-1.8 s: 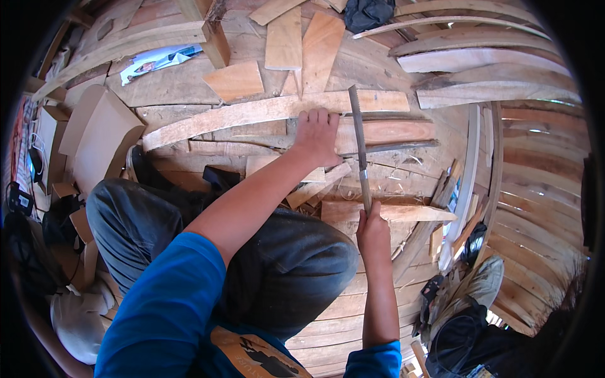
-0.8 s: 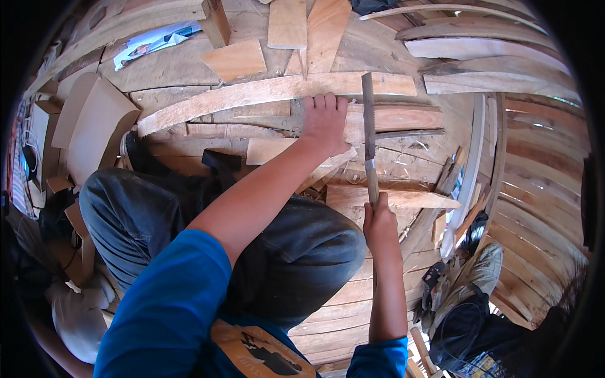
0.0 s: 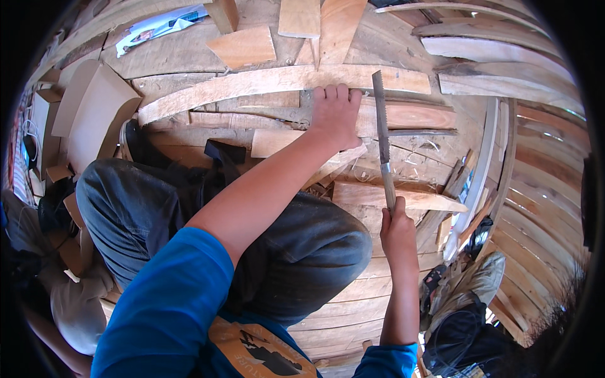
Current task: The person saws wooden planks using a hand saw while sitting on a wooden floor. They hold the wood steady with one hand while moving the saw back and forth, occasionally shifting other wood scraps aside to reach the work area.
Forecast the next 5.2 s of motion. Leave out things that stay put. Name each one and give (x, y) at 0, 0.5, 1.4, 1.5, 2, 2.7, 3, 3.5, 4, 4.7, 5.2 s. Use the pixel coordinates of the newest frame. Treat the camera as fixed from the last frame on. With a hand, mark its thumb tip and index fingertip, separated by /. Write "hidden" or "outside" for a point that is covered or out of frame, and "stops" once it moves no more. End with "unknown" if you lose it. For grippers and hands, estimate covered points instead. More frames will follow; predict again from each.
hand saw with long handle: (386, 167) (385, 170) (389, 156) (389, 155) (385, 141) (388, 156) (387, 140) (386, 144) (384, 170) (388, 139) (390, 156)
right hand: (385, 209)/(393, 208) (384, 212)/(392, 211) (393, 196)/(401, 189) (391, 195)/(400, 189) (389, 182)/(397, 179) (392, 197)/(399, 193) (393, 179)/(400, 177) (387, 185)/(396, 186) (380, 209)/(387, 210) (390, 183)/(397, 184) (392, 196)/(399, 196)

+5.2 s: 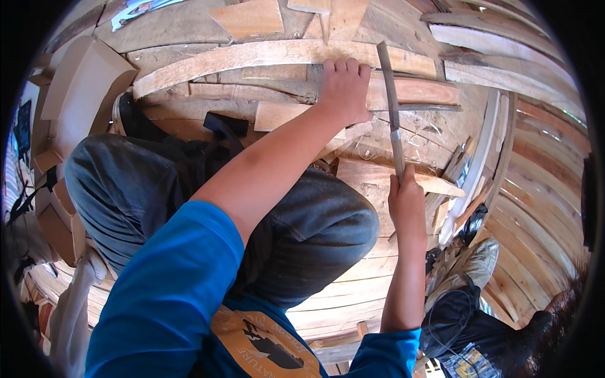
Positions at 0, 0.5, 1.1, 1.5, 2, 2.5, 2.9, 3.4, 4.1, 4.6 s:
hand saw with long handle: (395, 135) (398, 160) (399, 131) (399, 141) (403, 160) (399, 124) (400, 138) (405, 164) (401, 196) (371, 226)
small flat wooden board: (373, 93) (374, 91) (373, 89) (372, 89) (375, 90) (374, 90) (374, 90) (376, 93) (362, 76) outside
left hand: (366, 112)/(360, 71) (367, 111)/(358, 72) (368, 109)/(356, 69) (365, 110)/(357, 69) (367, 110)/(356, 70) (368, 110)/(357, 69) (367, 108)/(356, 68) (368, 109)/(358, 68) (368, 97)/(338, 52) (290, 11)/(311, 13)
right hand: (396, 175)/(403, 175) (397, 197)/(404, 197) (404, 171)/(412, 171) (402, 178)/(409, 177) (403, 197)/(410, 197) (404, 164)/(411, 166) (403, 176)/(410, 175) (405, 198)/(412, 199) (390, 236)/(394, 237) (327, 254)/(336, 258)

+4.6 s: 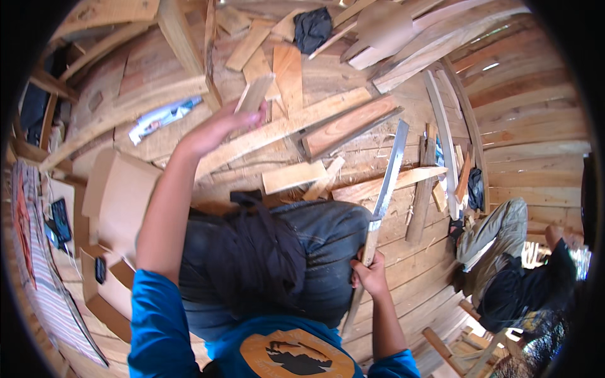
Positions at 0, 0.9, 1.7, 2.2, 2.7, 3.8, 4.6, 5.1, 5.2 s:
hand saw with long handle: (374, 225) (385, 219) (385, 220) (385, 218) (385, 218) (385, 225) (363, 163) stops
small flat wooden board: (253, 97) (213, 88) (212, 90) (218, 93) (219, 92) (288, 155) (330, 136) stops
left hand: (262, 114)/(270, 108) (224, 99)/(234, 92) (229, 106)/(226, 93) (242, 120)/(198, 81) (235, 119)/(189, 72) (299, 178)/(274, 139) (338, 153)/(317, 126) stops
right hand: (353, 261)/(361, 261) (362, 257)/(366, 257) (361, 256)/(366, 256) (361, 256)/(365, 256) (361, 255)/(365, 255) (368, 260)/(369, 251) (365, 187)/(368, 189) stops

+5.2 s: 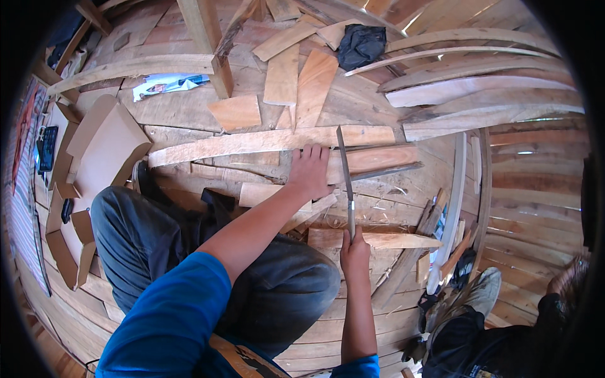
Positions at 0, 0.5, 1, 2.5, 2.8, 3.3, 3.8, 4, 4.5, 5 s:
hand saw with long handle: (351, 204) (354, 205) (356, 201) (357, 192) (362, 223) (359, 203) (360, 221) (351, 192) (350, 193) (354, 209)
right hand: (346, 232)/(350, 232) (348, 232)/(352, 233) (350, 229)/(354, 228) (352, 220)/(355, 220) (356, 245)/(359, 247) (352, 232)/(357, 229) (353, 246)/(355, 248) (347, 223)/(351, 224) (348, 225)/(350, 225) (350, 236)/(352, 238)

